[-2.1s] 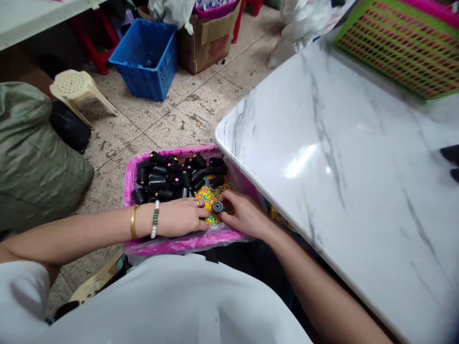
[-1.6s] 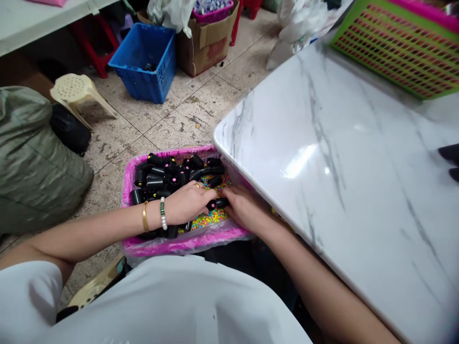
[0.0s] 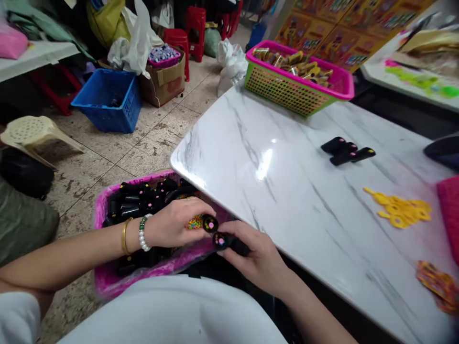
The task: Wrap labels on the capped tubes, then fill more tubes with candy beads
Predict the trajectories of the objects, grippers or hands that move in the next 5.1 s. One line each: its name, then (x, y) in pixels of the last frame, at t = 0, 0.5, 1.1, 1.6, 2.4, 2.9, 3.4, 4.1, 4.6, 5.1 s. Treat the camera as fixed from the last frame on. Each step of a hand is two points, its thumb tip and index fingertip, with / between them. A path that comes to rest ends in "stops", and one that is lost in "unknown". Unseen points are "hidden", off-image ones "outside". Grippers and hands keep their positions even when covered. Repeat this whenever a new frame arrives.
black tube with pink tip: (209, 224) (180, 212) (207, 185) (262, 145) (341, 138) hidden hidden hidden hidden hidden
black tube with pink tip: (224, 242) (214, 241) (203, 240) (374, 192) (364, 154) hidden hidden hidden hidden hidden
black tube with pink tip: hidden hidden hidden hidden hidden hidden hidden (184, 212) (191, 220) (198, 227)
black tube with pink tip: hidden hidden hidden hidden hidden hidden hidden hidden (202, 220) (212, 222)
left hand: (205, 231)/(213, 220) (176, 217)/(184, 205) (207, 198)/(213, 183) (266, 152)/(262, 148) (339, 155)/(337, 140) (192, 227)/(193, 228) (179, 229)/(177, 226) (181, 222)/(188, 217) (185, 218)/(188, 215) (192, 227)/(200, 225)

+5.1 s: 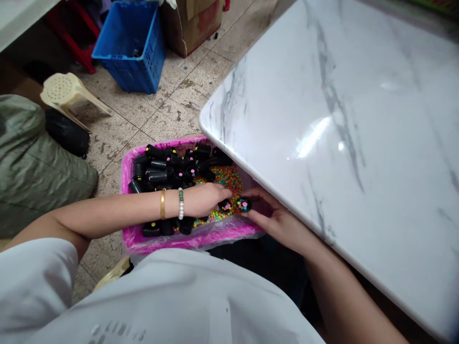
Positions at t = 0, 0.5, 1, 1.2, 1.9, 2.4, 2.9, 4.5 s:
black tube with pink tip: (224, 204) (218, 205) (223, 205) (223, 204) (225, 206) (224, 206) (235, 212) hidden
black tube with pink tip: (245, 204) (237, 205) (235, 208) (236, 207) (236, 206) (238, 210) (249, 231) hidden
left hand: (217, 204)/(226, 203) (214, 211)/(225, 205) (224, 213)/(229, 201) (222, 210)/(228, 199) (216, 205)/(223, 202) (222, 212)/(230, 203) (237, 227)/(249, 209) (229, 222)/(228, 225)
right hand: (244, 210)/(240, 196) (238, 211)/(235, 200) (234, 213)/(230, 202) (236, 213)/(231, 200) (234, 215)/(229, 203) (236, 217)/(233, 204) (249, 237)/(248, 219) (277, 269)/(265, 263)

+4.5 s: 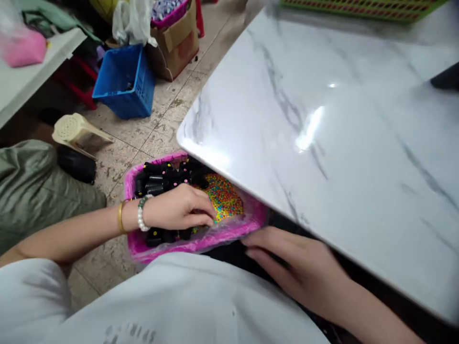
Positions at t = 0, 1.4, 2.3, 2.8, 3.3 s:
black tube with pink tip: hidden hidden hidden (202, 213) (290, 153)
black tube with pink tip: hidden hidden (219, 209) (222, 215) outside
left hand: (212, 223)/(213, 225) (205, 210)/(201, 212) (205, 210)/(202, 213) (200, 220)/(209, 210) (284, 161)/(295, 151)
right hand: (260, 261)/(249, 256) (221, 195)/(216, 197) (221, 206)/(220, 212) (222, 221)/(219, 208) outside

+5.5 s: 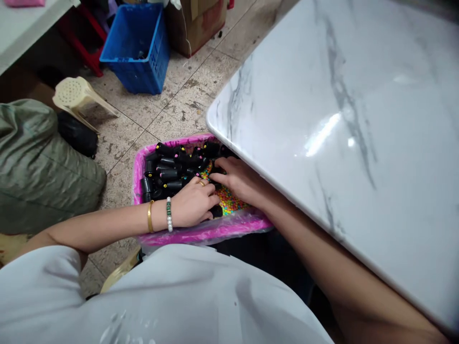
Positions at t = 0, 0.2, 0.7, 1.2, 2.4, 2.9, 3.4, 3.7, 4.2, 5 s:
black tube with yellow tip: (216, 210) hidden hidden hidden (222, 205) (222, 202) (222, 207) (224, 204) (221, 201) (210, 204)
black tube with pink tip: hidden hidden (230, 192) hidden (237, 204) (232, 204) (232, 207) (233, 204) (235, 208) (230, 205)
left hand: (214, 216)/(214, 205) (215, 217)/(222, 212) (212, 213)/(217, 215) (216, 196)/(213, 197) (218, 205)/(229, 197) (220, 209)/(227, 195) (212, 202)/(217, 198) (216, 207)/(223, 197) (220, 212)/(228, 198) (212, 212)/(221, 196)
right hand: (215, 178)/(210, 180) (212, 192)/(208, 191) (241, 188)/(222, 184) (234, 194)/(230, 199) (238, 209)/(230, 200) (235, 212)/(231, 200) (232, 213)/(227, 202) (233, 210)/(228, 200) (233, 219)/(233, 203) (231, 211)/(229, 196)

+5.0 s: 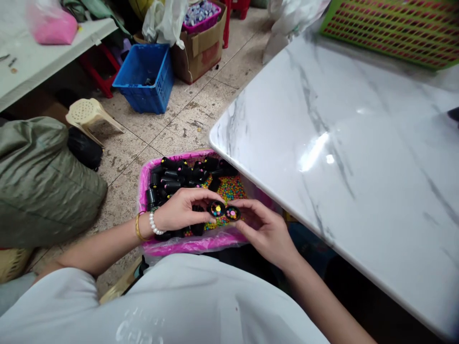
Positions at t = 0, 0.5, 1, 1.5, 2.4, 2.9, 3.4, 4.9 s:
black tube with yellow tip: (217, 208) (239, 211) (264, 213) (418, 111) outside hidden hidden hidden
black tube with pink tip: (232, 213) (248, 218) (257, 223) outside hidden hidden hidden hidden
black tube with pink tip: hidden hidden hidden hidden hidden hidden (225, 196) (244, 206)
left hand: (217, 219)/(225, 204) (233, 220)/(243, 206) (240, 223)/(252, 208) (371, 136)/(381, 122) (384, 137)/(372, 139) (208, 222)/(203, 224) (203, 215)/(205, 212) (222, 209)/(219, 210)
right hand: (234, 219)/(232, 205) (246, 225)/(244, 211) (251, 232)/(252, 213) outside outside unknown

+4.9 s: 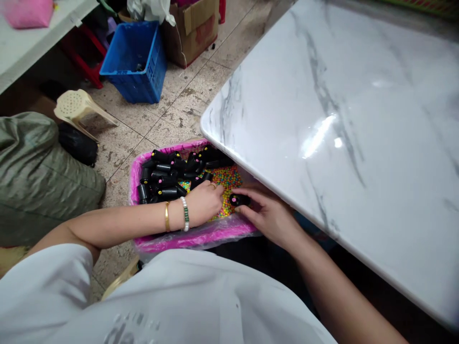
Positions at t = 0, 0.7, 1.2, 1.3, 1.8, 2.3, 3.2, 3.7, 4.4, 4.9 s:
black tube with pink tip: hidden (209, 201) (215, 204) (218, 206) (218, 206) (216, 209) outside hidden hidden hidden
black tube with pink tip: (240, 200) (242, 206) (242, 207) (239, 209) (235, 213) (232, 217) outside hidden hidden hidden
black tube: hidden hidden hidden hidden hidden hidden hidden hidden (199, 188) (217, 205)
left hand: (218, 203)/(215, 204) (205, 207)/(211, 199) (212, 211)/(219, 200) (216, 215)/(222, 203) (215, 216)/(221, 202) (217, 222)/(224, 205) outside (255, 194)/(248, 198) (200, 211)/(204, 212) (214, 202)/(215, 202)
right hand: (238, 205)/(229, 192) (244, 210)/(234, 198) (239, 214)/(236, 199) (240, 216)/(237, 200) (234, 221)/(230, 202) (231, 227)/(229, 208) outside unknown

